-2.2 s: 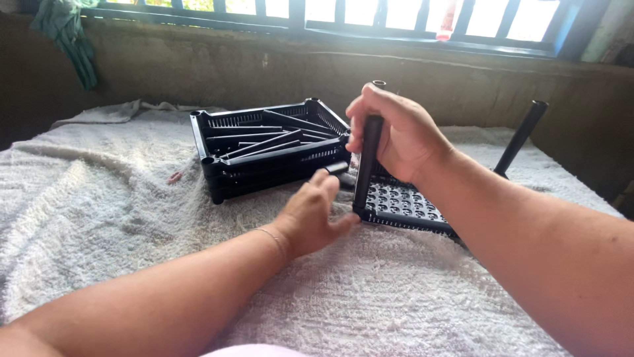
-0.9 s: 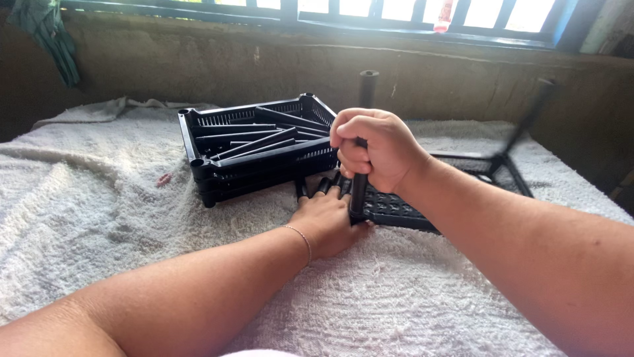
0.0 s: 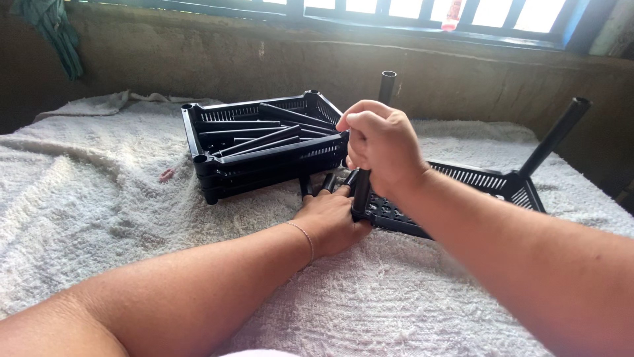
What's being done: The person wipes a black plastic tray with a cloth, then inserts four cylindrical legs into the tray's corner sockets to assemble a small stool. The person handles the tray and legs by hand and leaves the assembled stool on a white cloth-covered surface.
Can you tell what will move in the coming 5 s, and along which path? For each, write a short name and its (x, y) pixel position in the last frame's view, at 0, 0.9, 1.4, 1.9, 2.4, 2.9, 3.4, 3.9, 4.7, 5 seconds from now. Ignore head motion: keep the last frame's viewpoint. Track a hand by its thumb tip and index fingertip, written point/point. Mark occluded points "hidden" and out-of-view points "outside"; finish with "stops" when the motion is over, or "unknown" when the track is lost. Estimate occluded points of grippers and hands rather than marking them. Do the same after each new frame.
black perforated plastic tray: (441, 203) (446, 201) (476, 208) (476, 208) (476, 208) (476, 208) (476, 208) (476, 208) (466, 206) (438, 213)
black cylindrical leg: (364, 174) (363, 178) (372, 164) stops
black cylindrical leg: hidden hidden hidden hidden hidden hidden (403, 90) (515, 143) (510, 177) (492, 195)
left hand: (366, 221)/(365, 211) (367, 226)/(357, 207) (355, 185)/(338, 171) (295, 129)/(281, 110) (281, 129)/(281, 112) (331, 69)/(321, 72) (437, 46)/(436, 47) (493, 161)/(488, 118) (434, 245)/(427, 214) (467, 152)/(456, 136)
right hand: (353, 122)/(343, 128) (348, 124)/(344, 136) (413, 77)/(355, 119) (396, 123)/(376, 147) (371, 172)/(374, 186) (380, 151)/(375, 155) (386, 116)/(387, 107) (499, 129)/(501, 127) (481, 165)/(487, 171) (471, 188)/(479, 192)

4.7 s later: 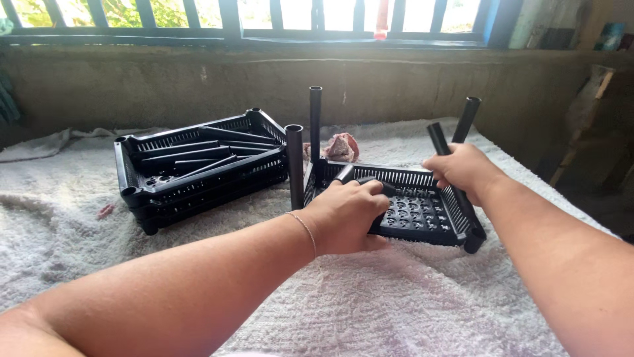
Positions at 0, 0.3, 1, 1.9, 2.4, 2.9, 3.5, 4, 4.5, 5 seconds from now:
black perforated plastic tray: (401, 206) (387, 213) (392, 206) (337, 229) (338, 224) (330, 228) (309, 229) (304, 227) (301, 226) (299, 228)
black cylindrical leg: (451, 171) (440, 189) (450, 184) (390, 187) (392, 188) (387, 183) (428, 153) (416, 179) (416, 186) (414, 187)
black cylindrical leg: (315, 124) (315, 124) (315, 124) (315, 124) (315, 124) (315, 124) (207, 141) (202, 148) stops
left hand: (385, 246)/(376, 217) (393, 156)/(382, 143) (303, 109)/(320, 114) (229, 132)/(217, 150) (218, 189)/(227, 153) (240, 187)/(230, 154) (228, 136)/(224, 128) (220, 139)/(214, 137) (219, 142)/(215, 134) (216, 129)/(210, 138)
right hand: (425, 162)/(431, 168) (420, 185)/(429, 188) (430, 180)/(437, 181) (373, 188)/(382, 188) (373, 188)/(383, 188) (365, 177)/(375, 183) (416, 116)/(412, 141) (404, 141)/(398, 174) (402, 153)/(399, 186) (444, 106)/(392, 161)

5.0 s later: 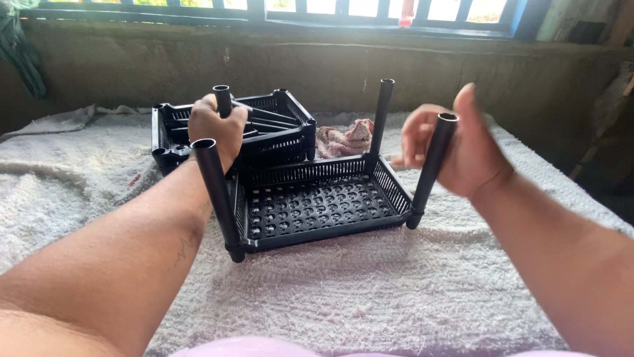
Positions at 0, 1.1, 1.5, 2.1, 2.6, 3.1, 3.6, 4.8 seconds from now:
black perforated plastic tray: (315, 203) (315, 203) (316, 205) (339, 198) (344, 199) stops
black cylindrical leg: (433, 165) (427, 173) (427, 177) (452, 160) (462, 171) stops
black cylindrical leg: (225, 119) (225, 122) (226, 124) (257, 117) (268, 117) (261, 133) (265, 131) (265, 126)
black cylindrical leg: (380, 117) (380, 117) (380, 117) (380, 117) (380, 117) (402, 131) (404, 133) (411, 123)
left hand: (240, 105)/(233, 114) (238, 99)/(235, 115) (237, 101)/(236, 121) (272, 87)/(262, 107) (245, 26)/(255, 59) (314, 80)/(292, 77) (325, 78)/(301, 83) (286, 71)/(250, 67)
right hand: (468, 84)/(412, 139) (423, 105)/(414, 118) (408, 122)/(404, 135) (450, 81)/(434, 116) (475, 34)/(445, 62) (372, 98)/(398, 83) (378, 117)/(402, 88) (415, 72)/(413, 77)

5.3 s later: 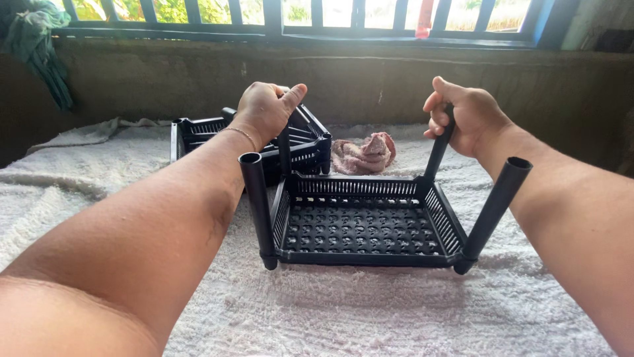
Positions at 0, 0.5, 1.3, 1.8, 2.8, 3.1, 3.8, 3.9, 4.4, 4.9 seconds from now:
black perforated plastic tray: (362, 224) (361, 226) (363, 227) (361, 223) (363, 224) (363, 226) (362, 229) (361, 230) (363, 226) (385, 212)
black cylindrical leg: (283, 141) (283, 145) (285, 147) (281, 139) (285, 141) (284, 139) (285, 140) (285, 140) (285, 138) (312, 129)
black cylindrical leg: (440, 142) (437, 146) (439, 148) (436, 141) (437, 143) (438, 145) (439, 147) (439, 146) (440, 145) (462, 137)
left hand: (304, 92)/(290, 113) (300, 102)/(303, 114) (297, 82)/(300, 113) (279, 83)/(271, 99) (289, 97)/(300, 116) (305, 119)/(305, 130) (295, 129)/(295, 142) (293, 129)/(293, 144) (288, 102)/(281, 113) (311, 106)/(300, 111)
right hand: (436, 82)/(428, 107) (434, 105)/(426, 111) (448, 86)/(429, 107) (463, 88)/(445, 109) (452, 100)/(423, 116) (457, 94)/(425, 126) (423, 116)/(428, 142) (423, 117)/(428, 142) (438, 117)/(441, 123) (455, 122)/(458, 128)

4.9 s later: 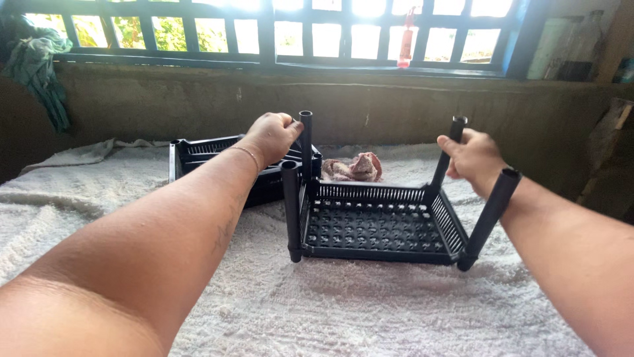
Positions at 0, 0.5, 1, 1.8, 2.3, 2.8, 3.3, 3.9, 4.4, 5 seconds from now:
black perforated plastic tray: (376, 224) (377, 226) (377, 226) (377, 226) (377, 226) (377, 226) (380, 218) (402, 207) (400, 209) (397, 219)
black cylindrical leg: (292, 206) (292, 206) (292, 206) (292, 206) (292, 206) (292, 206) (317, 174) (348, 148) (355, 153) (345, 176)
black cylindrical leg: (306, 146) (307, 171) stops
black cylindrical leg: (447, 153) (437, 152) (490, 166) stops
left hand: (305, 124)/(295, 129) (265, 92)/(268, 96) (252, 46)/(332, 75) (297, 34)/(364, 96) (335, 74)/(337, 103) (299, 129)/(310, 114) (299, 202)/(310, 174) (338, 217)/(339, 184) (364, 218)/(329, 177) (353, 236)/(365, 220)
right hand: (441, 139)/(443, 144) (454, 118)/(452, 124) (369, 101)/(370, 86) (371, 96)/(373, 96) (368, 93)/(367, 125) (322, 143)/(325, 114) (315, 126)/(318, 120) (358, 85)/(354, 83) (366, 67)/(367, 85) (333, 108)/(343, 135)

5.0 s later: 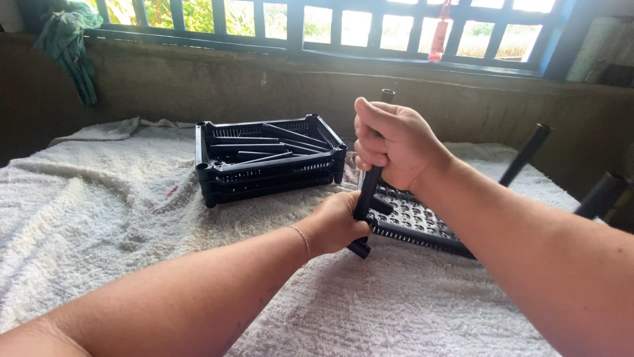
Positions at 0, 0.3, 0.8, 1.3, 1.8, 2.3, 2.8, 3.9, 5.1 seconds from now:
black perforated plastic tray: (421, 218) (416, 225) (431, 226) (405, 236) stops
black cylindrical leg: (372, 171) (374, 171) (383, 152) (372, 142) (325, 130) (296, 153) (301, 151) stops
black cylindrical leg: hidden hidden hidden hidden hidden hidden (264, 145) (302, 105) (373, 168)
left hand: (370, 232)/(383, 217) (366, 231)/(377, 218) (353, 227)/(362, 213) (331, 189)/(322, 190) (256, 147)/(257, 141) (246, 139)/(257, 131) (270, 146)/(263, 133) (304, 86)/(288, 87) (348, 230)/(316, 203)
right hand: (363, 101)/(371, 129) (368, 100)/(373, 126) (381, 79)/(384, 101) (398, 91)/(386, 89) (349, 109)/(344, 113) (329, 140)/(331, 129) (332, 160)/(328, 159) (336, 156)/(335, 152) (396, 135)/(404, 144)

